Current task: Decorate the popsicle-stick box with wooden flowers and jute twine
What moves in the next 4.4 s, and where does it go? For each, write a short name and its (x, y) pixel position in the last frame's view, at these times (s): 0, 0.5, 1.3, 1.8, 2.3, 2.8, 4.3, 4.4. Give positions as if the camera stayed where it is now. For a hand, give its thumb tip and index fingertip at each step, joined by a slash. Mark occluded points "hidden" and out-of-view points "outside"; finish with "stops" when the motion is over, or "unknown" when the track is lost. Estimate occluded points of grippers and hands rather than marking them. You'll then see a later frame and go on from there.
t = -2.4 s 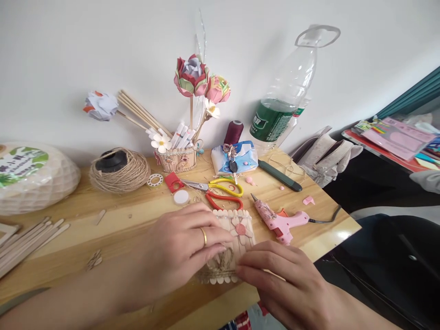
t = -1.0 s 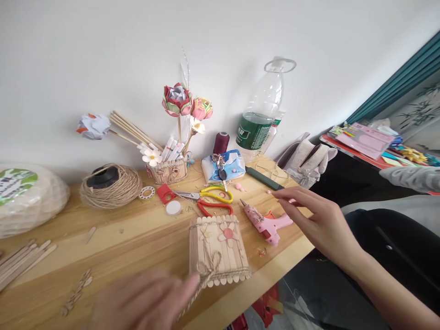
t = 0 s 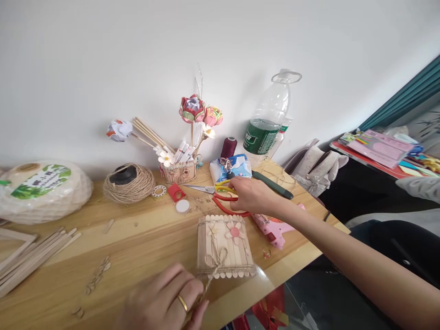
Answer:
decorated popsicle-stick box: (225, 246) (230, 250) (227, 254) (226, 253) (224, 252) (225, 252) (193, 256) (189, 253)
scissors with red and yellow handles: (221, 193) (302, 235) (277, 270) (264, 258) (259, 255) (257, 251) (245, 208) (234, 215)
right hand: (232, 201)/(234, 194) (288, 236)/(291, 217) (275, 270)/(276, 256) (260, 260)/(265, 245) (256, 257)/(265, 247) (253, 256)/(263, 241) (245, 217)/(254, 208) (237, 225)/(242, 213)

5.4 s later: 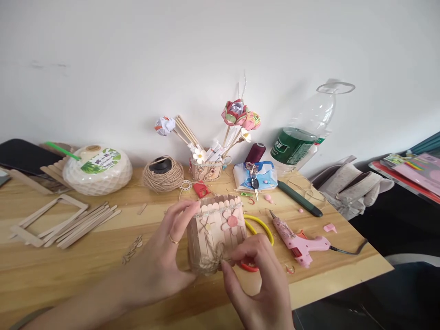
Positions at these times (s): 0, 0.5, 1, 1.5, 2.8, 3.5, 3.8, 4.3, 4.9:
decorated popsicle-stick box: (217, 236) (215, 235) (213, 234) (213, 234) (214, 230) (210, 235) (210, 232) stops
left hand: (193, 259)/(198, 206) (193, 254)/(197, 204) (191, 255)/(196, 204) (190, 255)/(196, 203) (189, 255)/(192, 200) (194, 253)/(200, 205) (198, 252)/(199, 202) stops
right hand: (227, 259)/(232, 266) (224, 258)/(231, 262) (224, 257)/(230, 261) (229, 255)/(230, 265) (224, 271)/(210, 264) (229, 268)/(219, 263) (217, 267)/(205, 261) (213, 259)/(204, 253) (215, 266)/(204, 259)

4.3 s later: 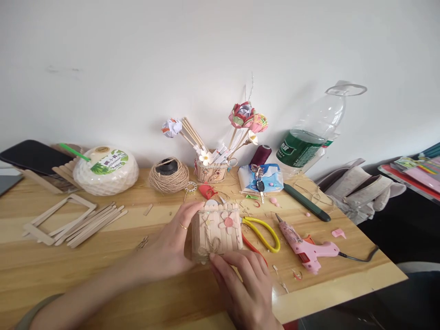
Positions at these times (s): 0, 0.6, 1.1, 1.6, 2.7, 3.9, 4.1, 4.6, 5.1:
right hand: (221, 264)/(212, 257) (224, 270)/(212, 263) (223, 270)/(213, 264) (220, 266)/(216, 255) (225, 271)/(212, 261) (226, 276)/(212, 266) (224, 274)/(214, 262) (226, 270)/(217, 264) (219, 253)/(222, 268)

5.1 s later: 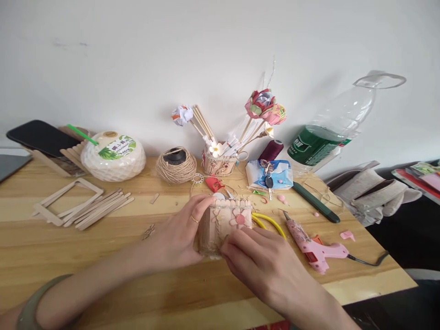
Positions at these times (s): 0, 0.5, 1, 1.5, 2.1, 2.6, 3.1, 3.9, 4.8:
decorated popsicle-stick box: (225, 225) (224, 225) (223, 222) (224, 220) (231, 246) (230, 243) (224, 235) (229, 271) (244, 271)
pink hot glue gun: (313, 248) (313, 248) (313, 248) (313, 248) (313, 248) (313, 248) (307, 243) (355, 271) (352, 285)
left hand: (213, 252)/(218, 198) (213, 250)/(219, 198) (212, 245)/(218, 196) (211, 245)/(212, 193) (213, 267)/(225, 209) (209, 261)/(223, 209) (219, 283)/(210, 200) (226, 292)/(243, 263) (273, 255)/(276, 260)
right hand: (231, 248)/(232, 263) (225, 244)/(231, 257) (230, 251)/(224, 261) (263, 262)/(249, 248) (285, 266)/(275, 254) (233, 280)/(227, 271) (316, 254)/(307, 233) (349, 272)/(342, 252) (361, 319)/(331, 284)

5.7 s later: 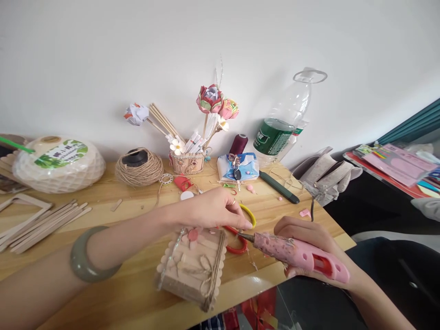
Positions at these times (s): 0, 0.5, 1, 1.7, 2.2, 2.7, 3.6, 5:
decorated popsicle-stick box: (192, 266) (192, 266) (203, 252) (214, 221) (212, 226) stops
pink hot glue gun: (296, 255) (306, 259) (302, 241) (288, 219) (283, 214) (281, 220) (273, 221) (273, 222)
left hand: (251, 225)/(244, 232) (228, 195)/(236, 192) (193, 286)/(210, 220) (219, 215)/(230, 218) (220, 211)/(235, 223) (215, 215)/(230, 222) (215, 211)/(217, 217) (215, 210)/(217, 216)
right hand: (285, 277)/(276, 250) (290, 283)/(279, 250) (300, 273)/(276, 239) (294, 240)/(255, 226) (288, 230)/(250, 217) (282, 235)/(272, 237) (270, 239)/(273, 233) (269, 240)/(279, 231)

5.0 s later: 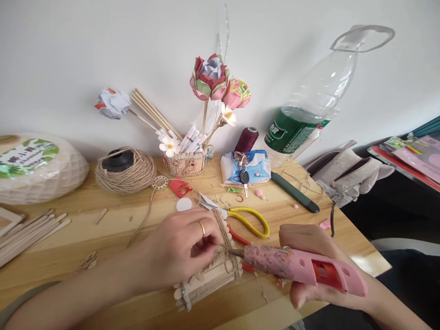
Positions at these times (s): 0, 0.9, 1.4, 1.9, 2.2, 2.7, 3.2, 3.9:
decorated popsicle-stick box: (208, 263) (208, 253) (191, 272) (166, 299) (166, 299) (159, 297) (161, 284) (160, 283)
pink hot glue gun: (300, 267) (318, 225) (294, 231) stops
left hand: (214, 238)/(217, 248) (210, 305)/(221, 220) unknown
right hand: (299, 315)/(306, 274) (319, 240)/(311, 223) (324, 259)/(311, 242) (297, 273)/(292, 275) (291, 295)/(287, 291) outside outside (186, 317)/(170, 329)

